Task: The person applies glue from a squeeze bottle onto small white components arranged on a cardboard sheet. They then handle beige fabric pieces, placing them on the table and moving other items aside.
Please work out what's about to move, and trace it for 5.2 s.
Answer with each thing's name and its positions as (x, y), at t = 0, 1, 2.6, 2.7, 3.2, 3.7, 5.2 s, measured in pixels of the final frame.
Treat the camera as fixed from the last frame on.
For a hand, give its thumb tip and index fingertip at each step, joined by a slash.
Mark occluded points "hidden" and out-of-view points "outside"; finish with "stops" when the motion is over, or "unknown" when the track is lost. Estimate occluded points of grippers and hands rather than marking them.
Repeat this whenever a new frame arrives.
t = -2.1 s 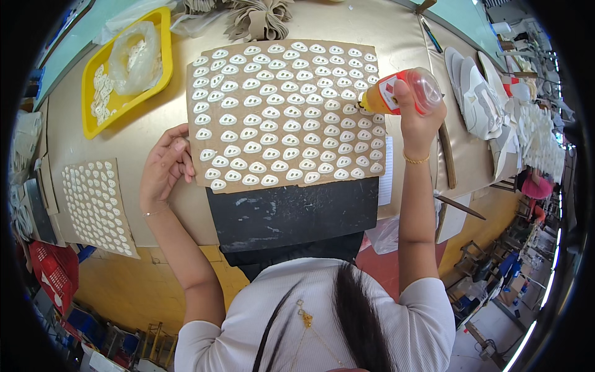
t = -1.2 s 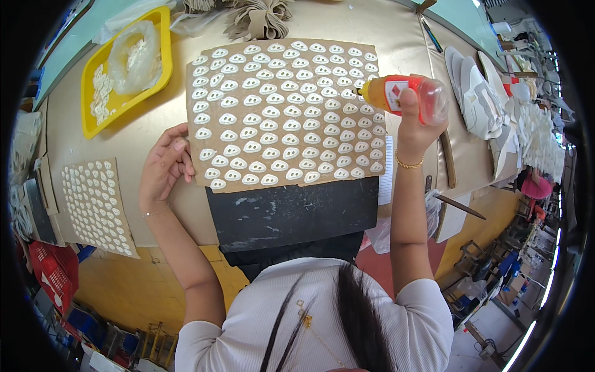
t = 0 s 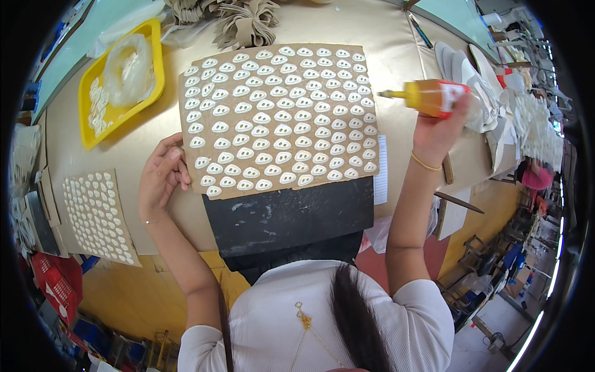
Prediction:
glue squeeze bottle with red label and yellow cap: (433, 98) (406, 72) (395, 81) (394, 83) (405, 89) (411, 89) (405, 104)
right hand: (471, 99)/(453, 89) (400, 61)/(409, 58) (393, 69)/(398, 65) (390, 72)/(396, 67) (403, 77)/(409, 73) (417, 75)/(418, 72) (411, 93)/(413, 94)

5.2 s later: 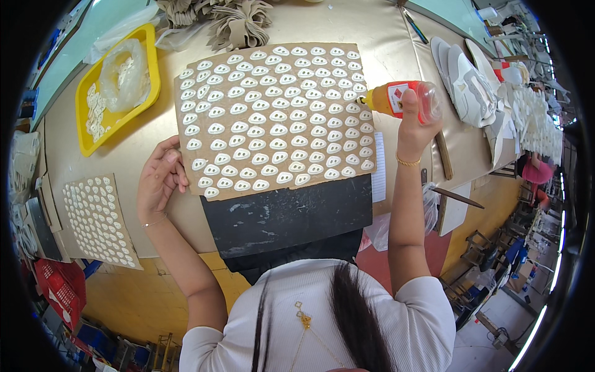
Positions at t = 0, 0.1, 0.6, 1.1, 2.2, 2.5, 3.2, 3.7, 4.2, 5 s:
glue squeeze bottle with red label and yellow cap: (402, 100) (403, 96) (408, 105) (414, 111) (406, 107) (398, 108) (451, 108) (416, 103) (402, 95) (413, 115)
right hand: (407, 89)/(409, 89) (413, 86)/(415, 85) (412, 96)/(417, 94) (411, 101)/(421, 99) (412, 95)/(413, 93) (401, 97)/(404, 95) (484, 119)/(472, 104) (423, 91)/(425, 87) (388, 86)/(399, 78) (420, 105)/(421, 101)

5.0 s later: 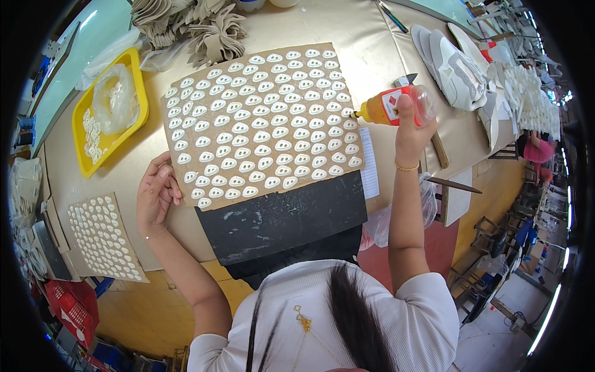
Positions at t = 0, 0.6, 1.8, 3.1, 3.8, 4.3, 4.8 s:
glue squeeze bottle with red label and yellow cap: (395, 107) (400, 109) (397, 124) (393, 119) (391, 137) (391, 136) (400, 141)
right hand: (401, 96)/(403, 91) (403, 99)/(407, 93) (397, 114)/(402, 110) (379, 112)/(392, 103) (388, 129)/(396, 121) (379, 128)/(390, 121) (395, 133)/(403, 127)

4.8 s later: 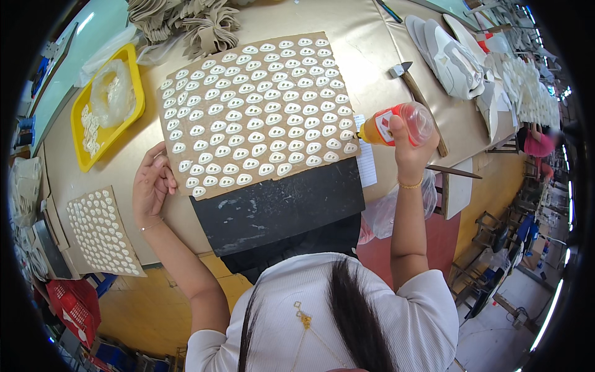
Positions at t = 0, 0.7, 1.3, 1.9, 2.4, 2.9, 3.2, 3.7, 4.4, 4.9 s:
glue squeeze bottle with red label and yellow cap: (395, 126) (385, 127) (388, 135) (397, 138) (393, 146) (387, 141) (438, 128) (382, 126) (381, 140) (375, 132)
right hand: (389, 117)/(398, 112) (375, 118)/(388, 115) (380, 128)/(389, 119) (387, 131)/(398, 126) (381, 142)/(394, 135) (384, 135)/(394, 124) (458, 119)/(434, 109) (378, 118)/(386, 108) (376, 135)/(384, 127) (360, 128)/(376, 120)

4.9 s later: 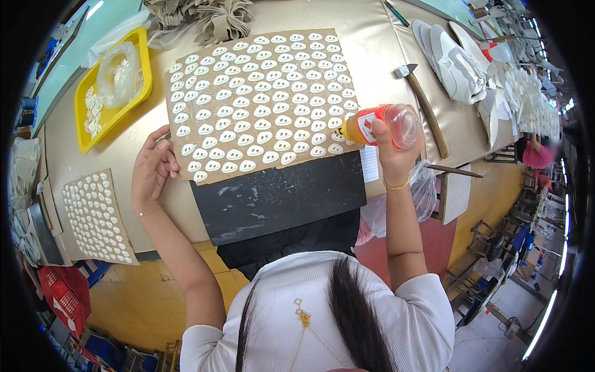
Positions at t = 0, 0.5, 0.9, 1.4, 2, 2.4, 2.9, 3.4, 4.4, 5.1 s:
glue squeeze bottle with red label and yellow cap: (380, 126) (388, 118) (380, 123) (376, 110) (384, 108) (373, 108) (384, 101) (383, 95) (382, 89) (371, 80)
right hand: (367, 120)/(382, 114) (377, 111)/(391, 107) (365, 117)/(380, 111) (361, 105)/(375, 99) (372, 101)/(386, 95) (358, 102)/(372, 96) (373, 93)/(384, 88) (374, 85)/(386, 82) (371, 80)/(383, 76) (371, 68)/(376, 62)

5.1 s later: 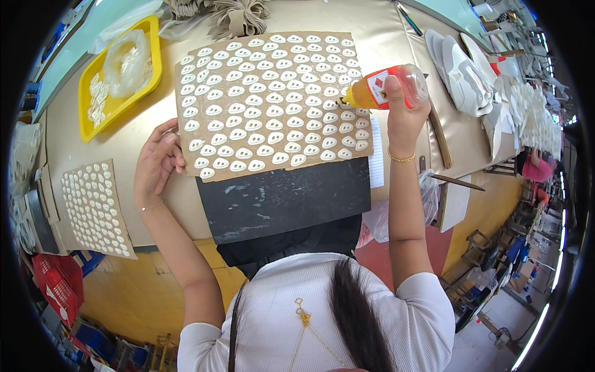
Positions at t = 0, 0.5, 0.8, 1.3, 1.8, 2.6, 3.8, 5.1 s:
glue squeeze bottle with red label and yellow cap: (386, 88) (373, 81) (367, 82) (375, 92) (377, 89) (380, 93) (413, 114) (375, 90)
right hand: (387, 77)/(391, 71) (367, 70)/(374, 63) (357, 73)/(365, 64) (359, 88)/(372, 79) (364, 81)/(375, 74) (370, 84)/(379, 74) (431, 112)/(437, 98) (381, 75)/(382, 68)

